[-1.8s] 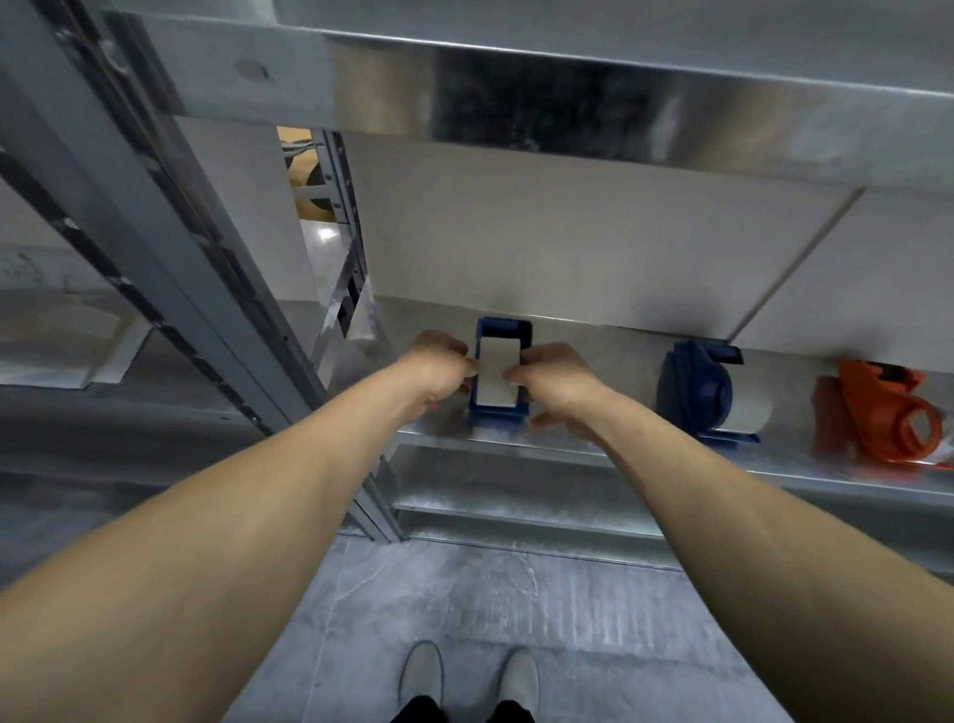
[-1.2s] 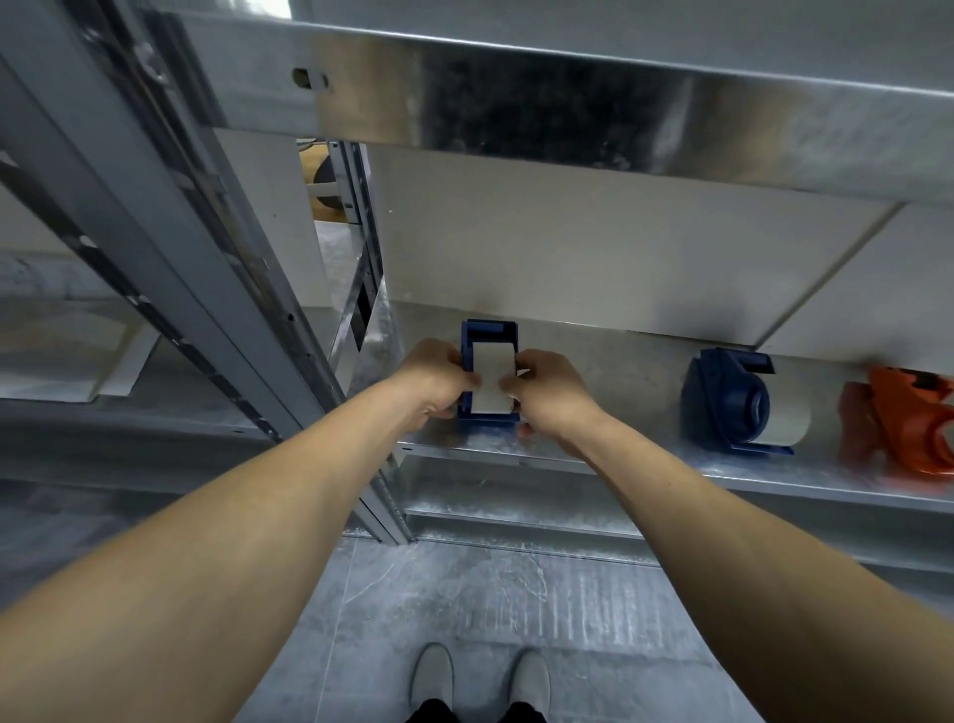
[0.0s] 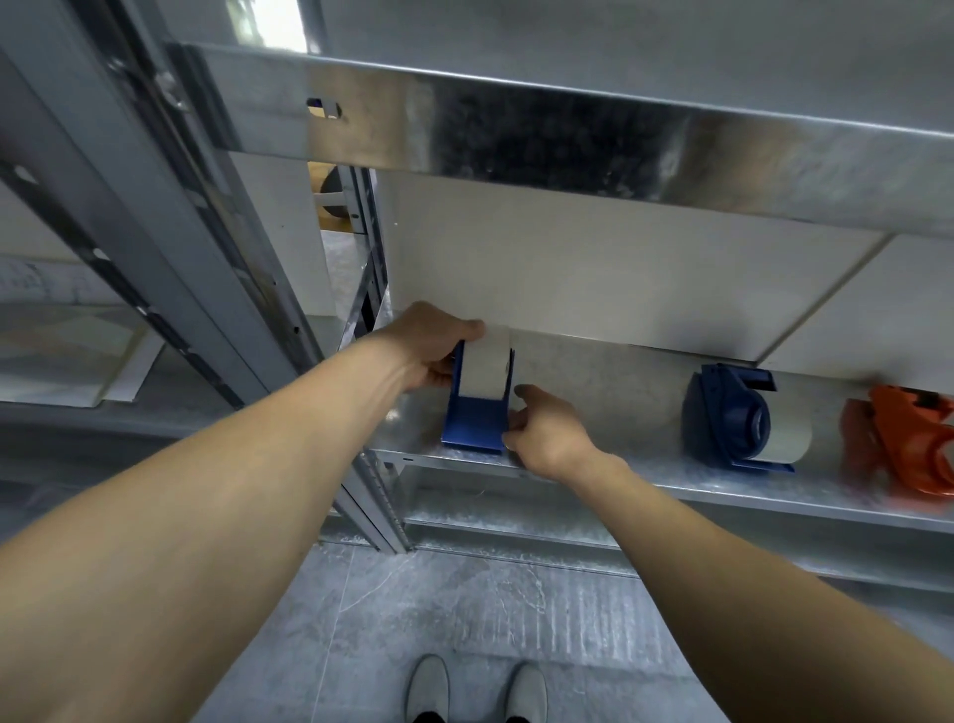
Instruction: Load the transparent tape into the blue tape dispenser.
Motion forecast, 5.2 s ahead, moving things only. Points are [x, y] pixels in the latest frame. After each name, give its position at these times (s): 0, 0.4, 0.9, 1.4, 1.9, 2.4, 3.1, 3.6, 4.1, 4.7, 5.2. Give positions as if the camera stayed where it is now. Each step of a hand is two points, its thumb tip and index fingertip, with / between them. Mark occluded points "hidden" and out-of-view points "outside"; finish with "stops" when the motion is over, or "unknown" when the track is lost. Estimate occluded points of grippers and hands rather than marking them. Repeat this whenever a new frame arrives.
white tape roll: [486, 365] [483, 373] [568, 398] stops
left hand: [487, 330]/[481, 340] [484, 336]/[479, 347] [478, 332]/[475, 346] [467, 323]/[470, 346] [476, 267]/[470, 288] [520, 268]/[492, 224] outside outside outside outside outside
right hand: [507, 435]/[516, 385] [485, 373]/[492, 379] [580, 403]/[574, 409] [554, 345]/[546, 364] [547, 299]/[549, 294] [594, 332]/[618, 280] outside outside outside outside outside

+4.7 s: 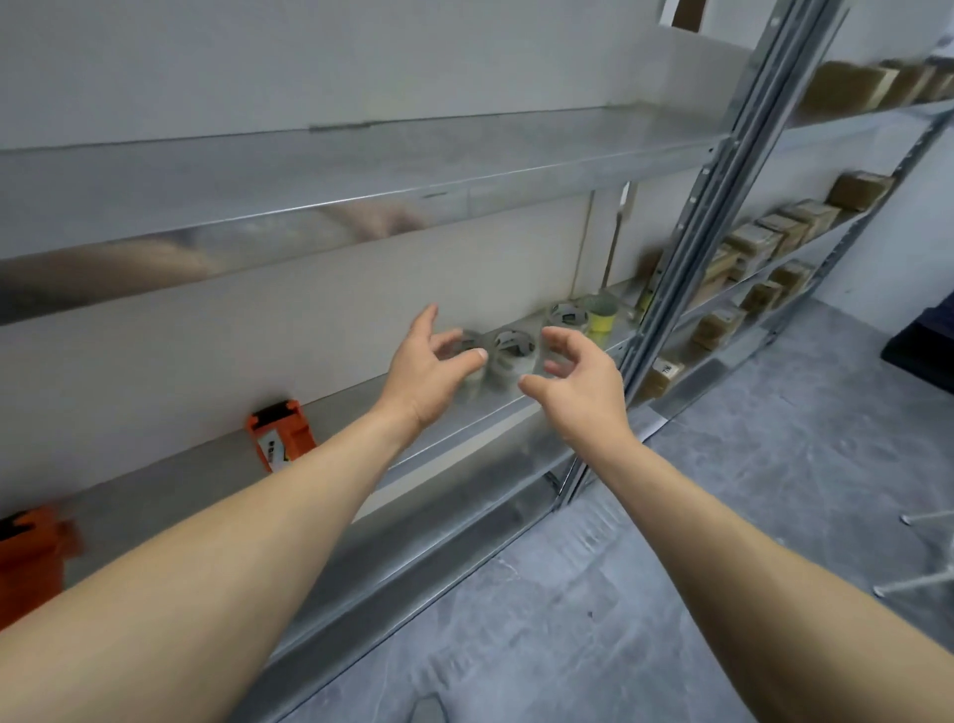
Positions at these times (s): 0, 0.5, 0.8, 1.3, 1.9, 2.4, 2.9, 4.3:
transparent tape roll: [468, 352] [468, 352] [459, 360] [450, 366] [422, 339] [342, 339] [128, 476] outside
left hand: [491, 358]/[442, 314] [474, 310]/[460, 290] [451, 310]/[444, 301] [451, 313]/[437, 300] [441, 313]/[409, 315] [372, 324]/[364, 318] [73, 467]/[109, 472] unknown
right hand: [520, 377]/[536, 329] [506, 341]/[503, 302] [480, 352]/[464, 330] [472, 366]/[461, 365] [452, 310]/[453, 324] [396, 333]/[376, 315] [177, 506]/[131, 492] unknown

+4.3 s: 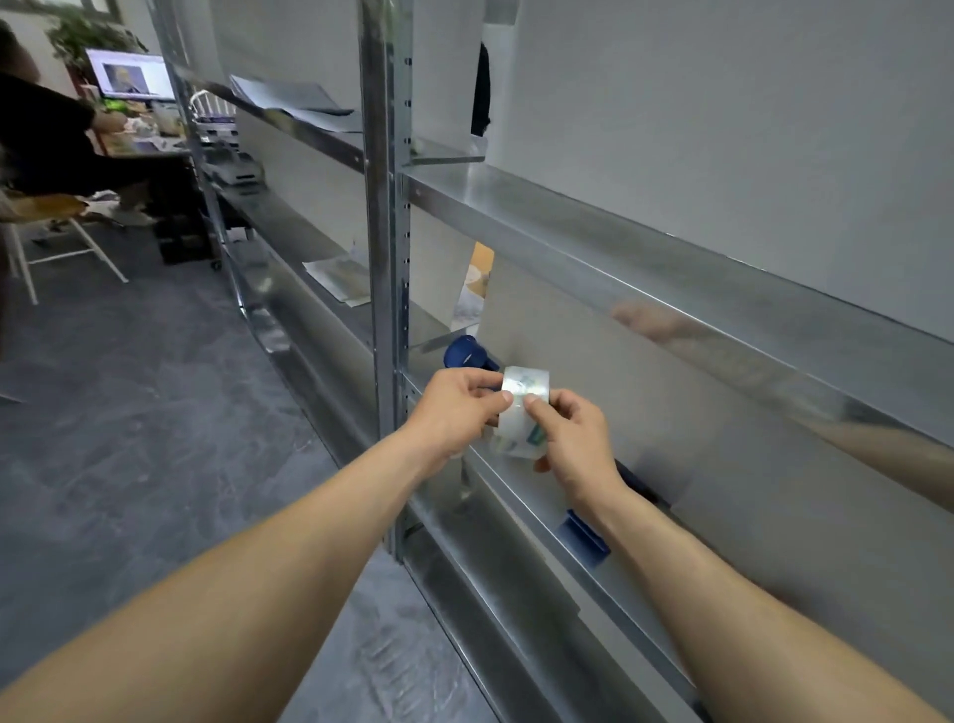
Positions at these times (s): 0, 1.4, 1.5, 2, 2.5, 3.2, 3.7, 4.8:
blue tape dispenser: [468, 359] [468, 359] [468, 359] [456, 371] [459, 374] [453, 377] [462, 380] [465, 388]
transparent tape roll: [522, 410] [466, 325] [469, 321] [463, 341] [462, 352] [459, 345] [451, 356] [457, 365]
left hand: [511, 396]/[513, 383] [451, 311]/[464, 304] [456, 310]/[468, 302] [453, 327]/[464, 326] [449, 341]/[457, 339] [464, 329]/[462, 338] [457, 351]/[451, 350] [457, 352]/[453, 362]
right hand: [527, 398]/[523, 407] [474, 316]/[464, 315] [476, 315]/[465, 316] [479, 339]/[470, 341] [482, 346]/[472, 344] [471, 338]/[465, 338] [475, 362]/[461, 362] [448, 380]/[455, 383]

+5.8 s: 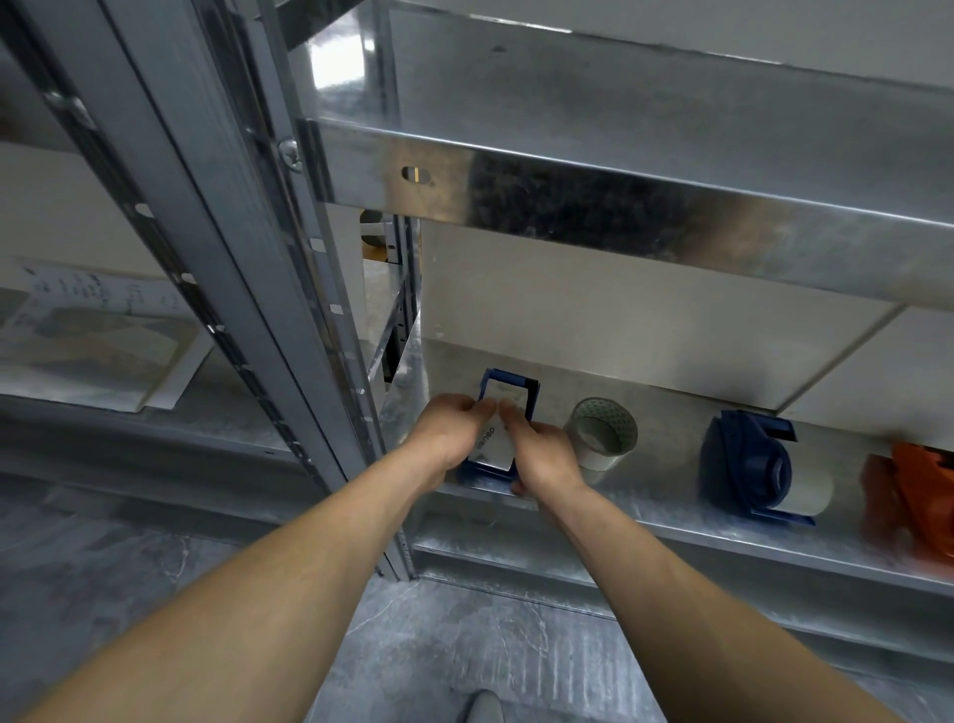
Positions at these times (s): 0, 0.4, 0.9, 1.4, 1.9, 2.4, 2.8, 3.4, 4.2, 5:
blue tape dispenser: [501, 428] [501, 426] [538, 400] [563, 417] [559, 418] [534, 439] [530, 446] [531, 440] [518, 433] [568, 429]
transparent tape roll: [499, 423] [497, 418] [499, 408] [510, 413] [532, 384] [535, 391] [532, 396] [528, 396] [519, 393] [543, 384]
left hand: [493, 395]/[491, 427] [484, 382]/[489, 417] [454, 358]/[486, 375] [501, 345]/[505, 371] [513, 325]/[521, 351] [511, 364]/[535, 357] [529, 383]/[536, 370] [526, 378]/[531, 379] [518, 368]/[522, 370] [488, 350]/[483, 342]
right hand: [500, 396]/[499, 449] [496, 403]/[499, 418] [546, 407]/[527, 395] [575, 468]/[558, 416] [541, 470]/[547, 430] [529, 473]/[537, 418] [509, 482]/[534, 434] [509, 481]/[530, 432] [498, 486]/[512, 423] [534, 488]/[540, 433]

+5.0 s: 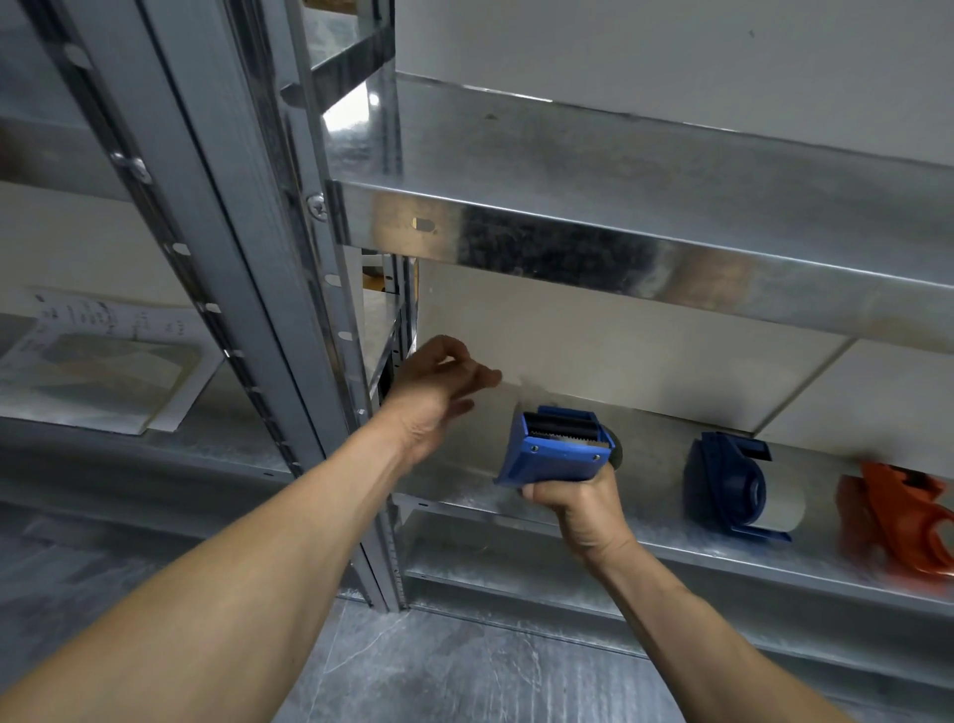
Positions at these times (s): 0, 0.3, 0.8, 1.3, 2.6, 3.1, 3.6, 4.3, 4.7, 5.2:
blue tape dispenser: [556, 447] [560, 461] [551, 455] [547, 452] [555, 451] [568, 450] [565, 452] [547, 460] [546, 458] [537, 461]
transparent tape roll: [532, 405] [543, 419] [536, 409] [532, 405] [526, 408] [525, 434] hidden hidden hidden hidden
left hand: [481, 373]/[476, 366] [515, 421]/[528, 370] [530, 415]/[540, 390] [535, 409]/[535, 383] [522, 387]/[531, 392] [525, 391]/[534, 396] [528, 385]/[535, 396] [549, 390]/[559, 401] [541, 379]/[551, 389] [541, 378]/[549, 387]
right hand: [524, 503]/[530, 452] [535, 518]/[535, 461] [529, 508]/[527, 461] [523, 507]/[522, 459] [532, 506]/[528, 455] [547, 505]/[540, 451] [546, 503]/[540, 457] [541, 512]/[537, 460] [538, 512]/[535, 460] [531, 514]/[530, 459]

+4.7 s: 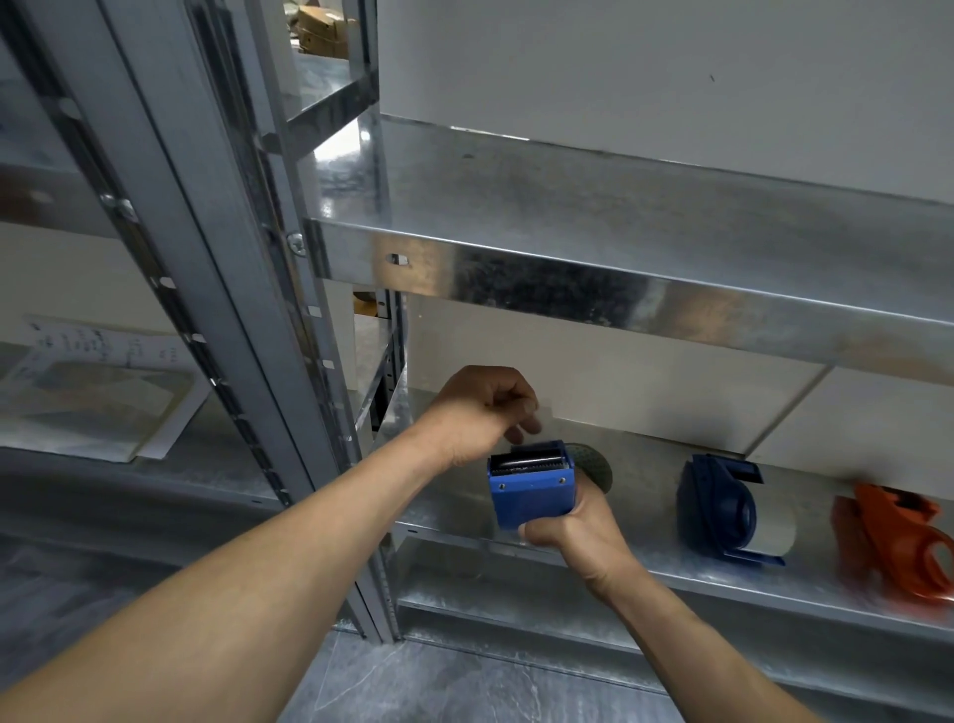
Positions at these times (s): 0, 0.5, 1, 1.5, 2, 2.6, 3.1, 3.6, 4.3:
blue tape dispenser: [532, 483] [523, 486] [524, 486] [512, 493] [508, 494] [504, 494] [500, 482] [507, 469] [517, 430]
left hand: [525, 404]/[534, 414] [524, 403]/[532, 412] [524, 405]/[532, 415] [507, 391]/[515, 401] [490, 371]/[500, 383] [507, 402]/[516, 408] [504, 438]/[512, 433] [496, 443]/[502, 428] [472, 454]/[476, 436]
right hand: [524, 538]/[522, 485] [517, 541]/[516, 484] [514, 541]/[511, 489] [500, 529]/[501, 487] [495, 514]/[496, 493] [485, 497]/[492, 487] [496, 463]/[482, 480] [520, 424]/[493, 465] [540, 397]/[509, 420]

